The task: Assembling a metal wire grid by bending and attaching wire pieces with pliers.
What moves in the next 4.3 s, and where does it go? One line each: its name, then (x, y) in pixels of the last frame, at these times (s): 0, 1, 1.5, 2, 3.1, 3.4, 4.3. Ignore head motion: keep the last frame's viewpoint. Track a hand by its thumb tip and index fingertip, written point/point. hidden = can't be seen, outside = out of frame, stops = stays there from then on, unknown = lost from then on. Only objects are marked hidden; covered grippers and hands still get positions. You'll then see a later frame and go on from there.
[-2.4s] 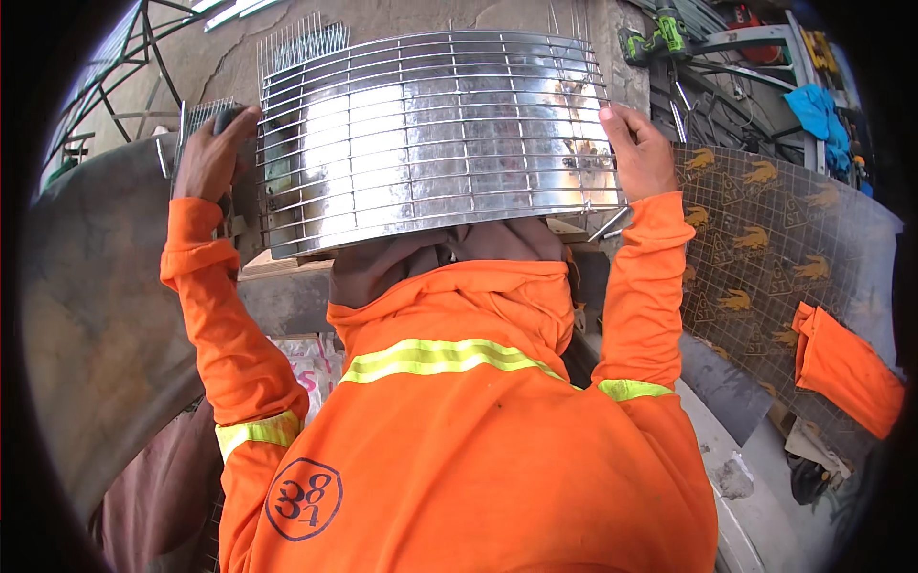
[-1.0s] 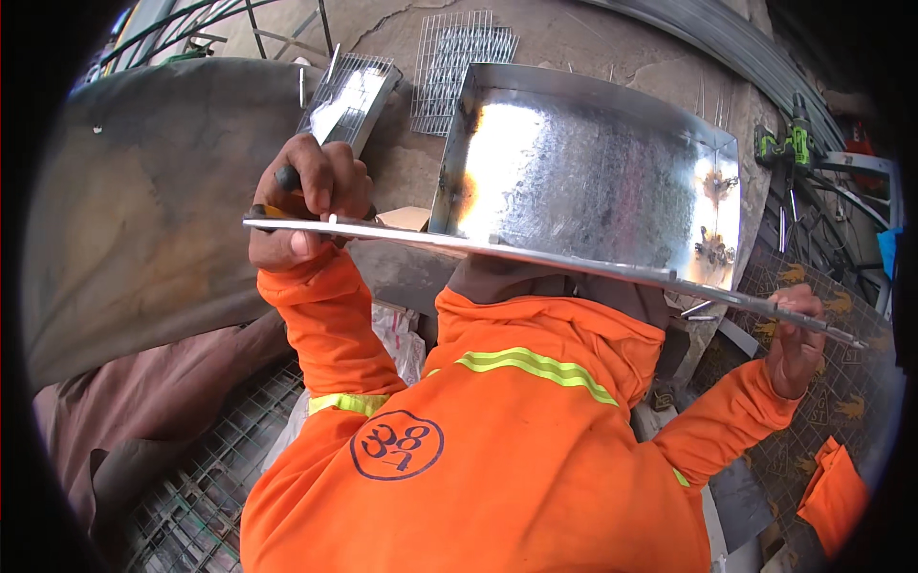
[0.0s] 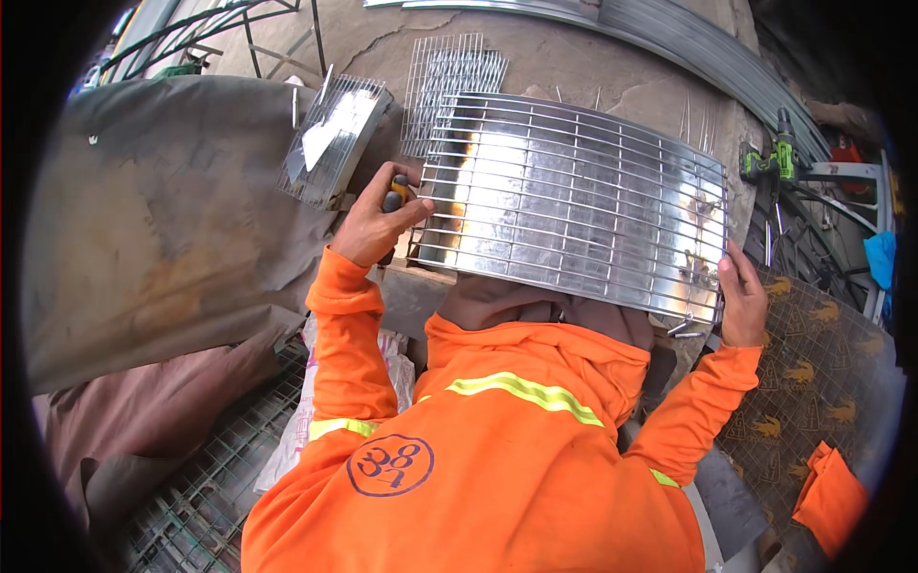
large wire grid panel: (577, 203) (582, 203) (588, 204) (586, 209) (576, 203) (586, 202) (613, 215)
shiny metal tray with weld marks: (577, 209) (585, 209) (591, 210) (588, 216) (575, 212) (588, 211) (613, 218)
small yellow-black cutters: (394, 201) (395, 196) (401, 196) (398, 195) (404, 204) (408, 194) (554, 205)
left hand: (433, 199)/(419, 184) (422, 198)/(422, 181) (426, 194)/(424, 184) (421, 192)/(418, 182) (442, 197)/(432, 180) (443, 191)/(432, 176) (543, 216)/(533, 179)
right hand: (724, 261)/(729, 243) (721, 260)/(726, 244) (725, 264)/(725, 248) (719, 261)/(719, 244) (733, 259)/(725, 242) (733, 265)/(726, 249) (696, 292)/(691, 291)

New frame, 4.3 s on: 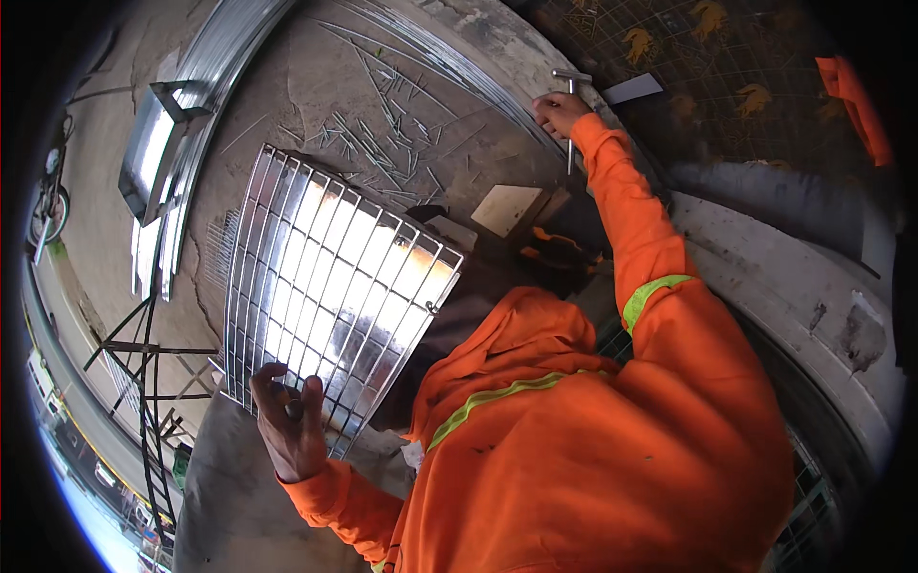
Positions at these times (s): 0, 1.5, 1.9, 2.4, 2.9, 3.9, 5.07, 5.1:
large wire grid panel: (333, 294) (306, 297) (322, 345) (341, 310) (329, 285) (336, 296) (315, 348) (315, 348)
small yellow-black cutters: (291, 405) (280, 416) (273, 512) (507, 196) (602, 132) (605, 154) stops
yellow-black combination pliers: (559, 252) (559, 252) (559, 252) (559, 252) (559, 252) (568, 249) (247, 323) (248, 319)
short wire piece: hidden hidden (326, 124) hidden hidden hidden (158, 329) (158, 329)
left hand: (312, 382)/(285, 369) (323, 385)/(295, 382) outside/(216, 490) (251, 355)/(219, 307) (290, 315)/(264, 308) (327, 291)/(282, 282) (194, 325)/(237, 259) (192, 323)/(231, 260)
right hand: (531, 104)/(530, 106) (468, 95)/(469, 93) (372, 246)/(371, 206) (533, 251)/(513, 207) (581, 143)/(606, 150) (592, 258)/(596, 234) (179, 329)/(153, 327) (162, 348)/(144, 329)

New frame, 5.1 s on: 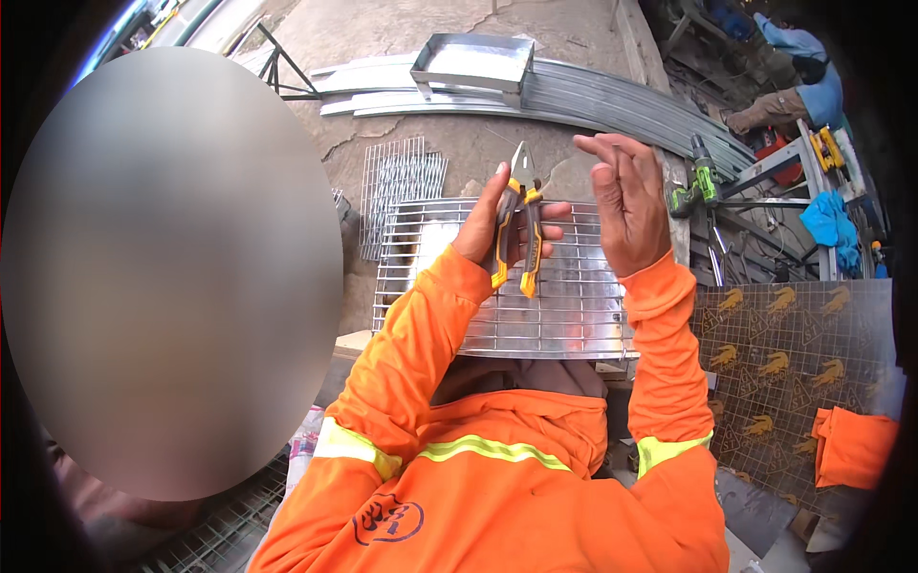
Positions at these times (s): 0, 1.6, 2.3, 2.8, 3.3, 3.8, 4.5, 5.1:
large wire grid panel: (509, 281) (514, 281) (505, 146) (524, 203) (520, 215) (525, 189) stops
shiny metal tray with weld marks: (512, 285) (520, 289) (508, 160) (526, 210) (520, 219) (526, 194) stops
yellow-black combination pliers: (519, 218) (353, 294) (325, 203) (434, 211) (427, 220) (462, 214) (478, 255) (543, 221)
left hand: (501, 165)/(550, 193) (351, 269)/(367, 272) (337, 149)/(365, 151) (436, 187)/(450, 197) (433, 207)/(428, 214) (455, 188)/(469, 194) (450, 224)/(484, 231) (499, 223)/(516, 219)
right hand: (595, 169)/(585, 146) (672, 274)/(640, 277) (676, 128)/(662, 137) (593, 186)/(596, 201) (588, 208)/(599, 213) (561, 186)/(555, 190) (490, 255)/(487, 246) (559, 247)/(553, 238)

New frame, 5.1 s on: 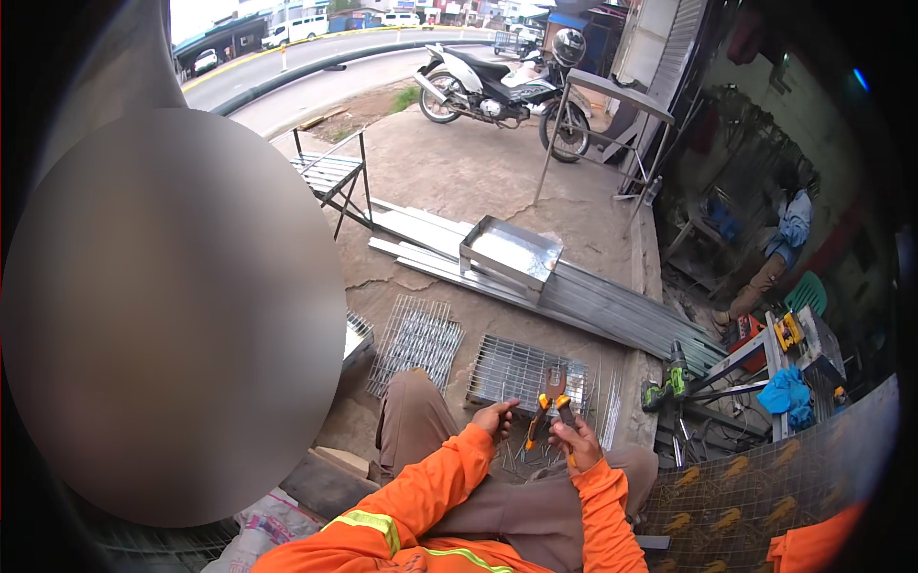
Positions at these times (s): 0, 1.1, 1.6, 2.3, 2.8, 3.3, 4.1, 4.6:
yellow-black combination pliers: (552, 405) (587, 326) (590, 324) (596, 326) (585, 316) (581, 315) (573, 314) (572, 313)
short wire piece: hidden (564, 301) (568, 305) (570, 298) (569, 280) stops
left hand: (507, 401)/(520, 401) (564, 306)/(567, 302) (578, 302)/(575, 306) (570, 295)/(571, 298) (567, 283)/(564, 283) (565, 285)/(561, 283) stops
right hand: (557, 427)/(552, 420) (582, 332)/(579, 331) (584, 333)/(582, 331) (590, 335)/(588, 334) (579, 331)/(577, 328) (577, 330)/(579, 327) stops

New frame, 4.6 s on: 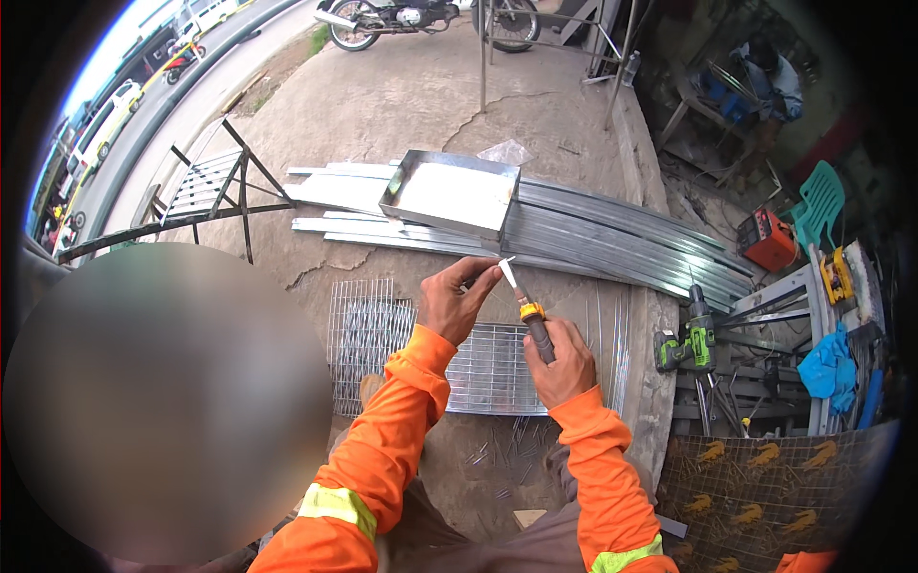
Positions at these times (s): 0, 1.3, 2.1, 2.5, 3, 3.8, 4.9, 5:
right hand: (529, 341)/(542, 328) (543, 350)/(554, 310) (549, 351)/(561, 303) (532, 347)/(548, 308) (532, 346)/(547, 318) (531, 348)/(550, 316) (537, 345)/(559, 313) (537, 346)/(559, 312)

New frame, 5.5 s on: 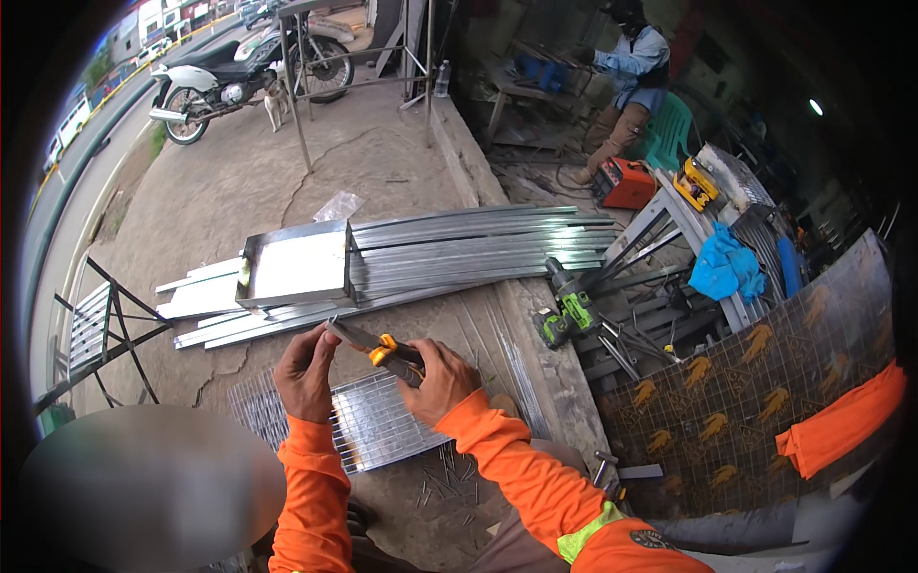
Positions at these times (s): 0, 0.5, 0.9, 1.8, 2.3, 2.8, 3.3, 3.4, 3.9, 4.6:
yellow-black combination pliers: (382, 351) (374, 355) (367, 367) (362, 382) (352, 389) (366, 369) (364, 363) (365, 363) (371, 365) (393, 361)
short wire piece: (331, 322) (323, 326) hidden hidden hidden (325, 330) (330, 325) (329, 325) (334, 327) (354, 332)
left hand: (329, 339)/(327, 328) (321, 342)/(321, 331) (334, 335)/(332, 330) (338, 342)/(321, 360) (341, 351)/(313, 365) (321, 337)/(318, 324) (326, 340)/(323, 322) (325, 340)/(322, 321) (327, 344)/(324, 324) (348, 347)/(343, 326)
right hand: (405, 376)/(413, 344) (396, 378)/(404, 350) (394, 388)/(401, 358) (385, 407)/(389, 378) (375, 421)/(378, 389) (383, 403)/(393, 374) (375, 395)/(394, 368) (371, 394)/(392, 367) (375, 396)/(382, 365) (389, 379)/(400, 353)

